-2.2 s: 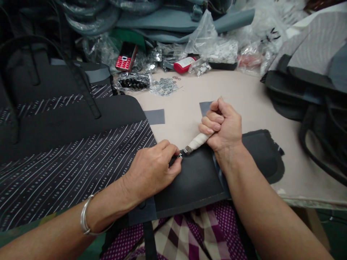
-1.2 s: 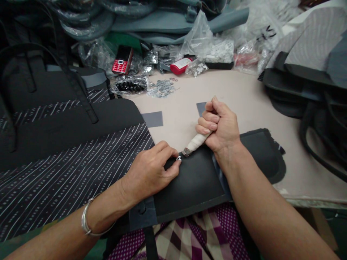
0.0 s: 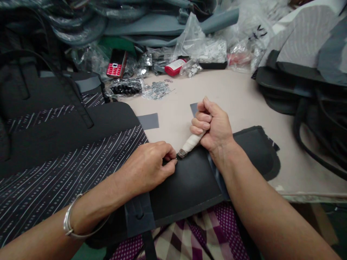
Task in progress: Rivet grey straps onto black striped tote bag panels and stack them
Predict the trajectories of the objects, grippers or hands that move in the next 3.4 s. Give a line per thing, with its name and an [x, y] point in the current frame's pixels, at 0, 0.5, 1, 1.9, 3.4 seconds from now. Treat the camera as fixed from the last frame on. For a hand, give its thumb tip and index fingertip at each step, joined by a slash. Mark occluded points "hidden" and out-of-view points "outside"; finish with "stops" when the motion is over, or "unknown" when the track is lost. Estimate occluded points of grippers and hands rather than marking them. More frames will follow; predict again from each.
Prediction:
right hand: [203, 91]/[202, 106] [201, 92]/[199, 106] [201, 93]/[199, 107] [199, 93]/[199, 113] [206, 86]/[200, 108]

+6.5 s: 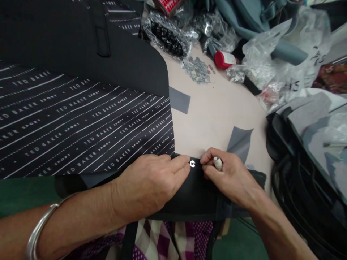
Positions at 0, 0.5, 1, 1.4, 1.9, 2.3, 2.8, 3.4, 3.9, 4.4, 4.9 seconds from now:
white tape-wrapped hand tool: [218, 164] [213, 169] [227, 163] [222, 164] [220, 162] [218, 161] [219, 166] [227, 179] [219, 175] [216, 171] [214, 171]
black tote panel with grey straps: [182, 196] [183, 199] [184, 198] [184, 197] [184, 198] [182, 198] [185, 199] [187, 199] stops
right hand: [204, 167]/[201, 167] [195, 168]/[191, 161] [199, 165]/[200, 168] [200, 163]/[194, 162] [197, 163]/[196, 164] [197, 164]/[194, 164] [201, 163]/[195, 165] [208, 171]/[203, 165] [206, 168]/[199, 165] [205, 165]/[196, 164] [206, 165]/[196, 164]

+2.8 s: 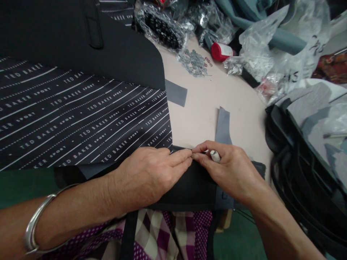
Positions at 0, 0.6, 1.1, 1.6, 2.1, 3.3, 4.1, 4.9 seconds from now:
white tape-wrapped hand tool: [216, 157] [225, 168] [217, 165] [214, 162] [212, 162] [209, 159] stops
black tote panel with grey straps: [183, 189] [185, 189] [185, 188] [186, 187] [186, 187] [185, 189] [190, 185] [194, 187]
left hand: [176, 168]/[189, 161] [178, 170]/[193, 160] [181, 170]/[192, 161] [180, 170]/[191, 161] [178, 171]/[191, 160] [187, 153]/[186, 159] [192, 153]/[187, 160] [189, 152]/[187, 159]
right hand: [198, 155]/[193, 157] [206, 162]/[200, 157] [203, 159]/[197, 157] [203, 156]/[194, 156] [203, 157]/[193, 155] [201, 159]/[190, 157] [197, 163]/[202, 166] [199, 163]/[203, 165]

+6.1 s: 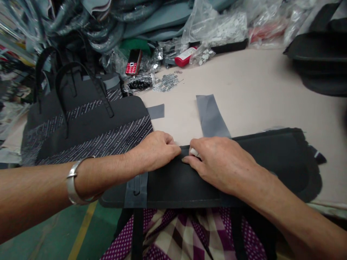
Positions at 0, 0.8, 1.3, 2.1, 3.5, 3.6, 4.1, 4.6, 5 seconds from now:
white tape-wrapped hand tool: [195, 152] [194, 153] [194, 153] [194, 153] [194, 153] [194, 153] [196, 155] [238, 151] [206, 146]
black tote panel with grey straps: [187, 182] [185, 183] [185, 182] [185, 183] [185, 183] [185, 183] [186, 183] [184, 179] [174, 181]
left hand: [174, 152]/[170, 156] [176, 151]/[170, 156] [176, 150]/[170, 155] [176, 151]/[170, 155] [175, 151]/[170, 157] [175, 150]/[168, 156] [165, 162]/[176, 155] [162, 166]/[177, 157] [161, 167]/[175, 158]
right hand: [188, 155]/[196, 158] [188, 158]/[196, 162] [188, 158]/[197, 161] [188, 157]/[196, 161] [189, 157]/[197, 161] [189, 158]/[197, 161] [190, 156]/[196, 158] [217, 147]/[227, 160] unknown

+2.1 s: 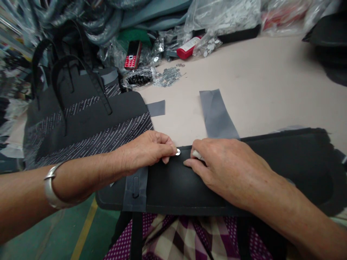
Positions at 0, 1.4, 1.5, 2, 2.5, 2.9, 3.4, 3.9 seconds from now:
white tape-wrapped hand tool: [197, 155] [197, 155] [197, 155] [200, 156] [253, 157] [213, 150] [193, 148] [145, 147]
black tote panel with grey straps: [187, 188] [187, 188] [187, 188] [189, 188] [187, 183] [175, 185] stops
left hand: [178, 152]/[171, 157] [177, 152]/[172, 158] [177, 151]/[170, 158] [165, 164]/[178, 157] [163, 168]/[179, 159] stops
right hand: [191, 159]/[200, 163] [192, 159]/[201, 163] [192, 159]/[201, 163] [194, 157]/[200, 160] [225, 151]/[237, 166] unknown

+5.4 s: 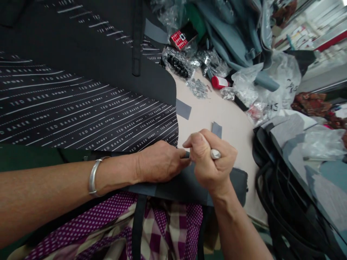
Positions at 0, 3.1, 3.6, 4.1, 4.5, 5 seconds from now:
white tape-wrapped hand tool: [215, 155] hidden hidden hidden [205, 180] [202, 178]
black tote panel with grey straps: [182, 185] hidden [290, 168] stops
black striped tote panel with handle: [92, 90] [94, 102] [81, 93] [167, 198] [170, 177] [169, 174]
left hand: [180, 166]/[184, 165] [80, 62]/[77, 26] [75, 38]/[83, 20] [205, 148]/[198, 134] [187, 148]/[183, 142] [187, 146]/[183, 151]

